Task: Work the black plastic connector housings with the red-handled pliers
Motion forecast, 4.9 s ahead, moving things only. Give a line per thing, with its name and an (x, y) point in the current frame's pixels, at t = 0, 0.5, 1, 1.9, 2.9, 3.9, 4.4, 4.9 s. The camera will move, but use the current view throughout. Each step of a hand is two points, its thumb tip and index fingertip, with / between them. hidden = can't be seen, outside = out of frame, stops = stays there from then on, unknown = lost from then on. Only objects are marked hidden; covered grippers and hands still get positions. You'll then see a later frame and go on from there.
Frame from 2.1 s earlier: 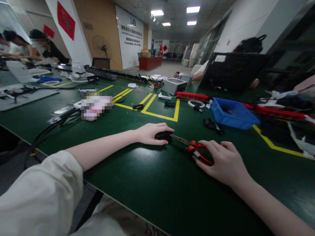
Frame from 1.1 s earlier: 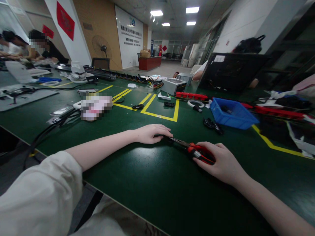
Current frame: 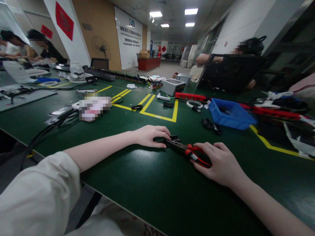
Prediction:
red-handled needle-nose pliers: (189, 150) (189, 150) (190, 149) (189, 147) (189, 149) (201, 140) (199, 143) (201, 143)
left hand: (165, 147)/(171, 141) (165, 150)/(170, 142) (165, 145)/(173, 140) (165, 144)/(174, 139) (166, 145)/(174, 139) (166, 138)/(170, 139) stops
right hand: (193, 159)/(193, 147) (194, 159)/(193, 146) (194, 157)/(194, 143) (194, 156)/(194, 142) (194, 157)/(194, 142) (208, 146)/(208, 134) (208, 149)/(202, 141) (203, 149)/(201, 137)

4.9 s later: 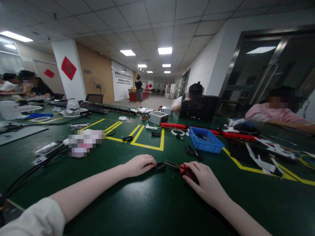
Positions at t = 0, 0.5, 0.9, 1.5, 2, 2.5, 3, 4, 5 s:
red-handled needle-nose pliers: (183, 169) (182, 169) (184, 169) (178, 174) (176, 174) stops
left hand: (153, 166)/(157, 167) (154, 167)/(158, 166) (156, 174)/(157, 166) (154, 174)/(160, 167) (154, 175)/(160, 168) (155, 175)/(160, 168) (155, 174)/(160, 168) (155, 176)/(159, 169) (154, 178)/(154, 170)
right hand: (185, 175)/(183, 164) (186, 176)/(186, 165) (185, 174)/(190, 169) (182, 181)/(183, 167) (179, 182)/(181, 168) stops

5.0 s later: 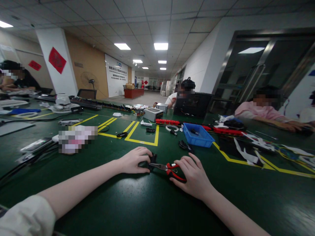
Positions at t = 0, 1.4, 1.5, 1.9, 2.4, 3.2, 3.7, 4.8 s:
left hand: (148, 172)/(149, 164) (149, 172)/(150, 166) (148, 172)/(150, 166) (149, 172)/(149, 166) (149, 171)/(148, 166) (149, 172)/(148, 167) (148, 172)/(153, 162) (149, 173)/(155, 158)

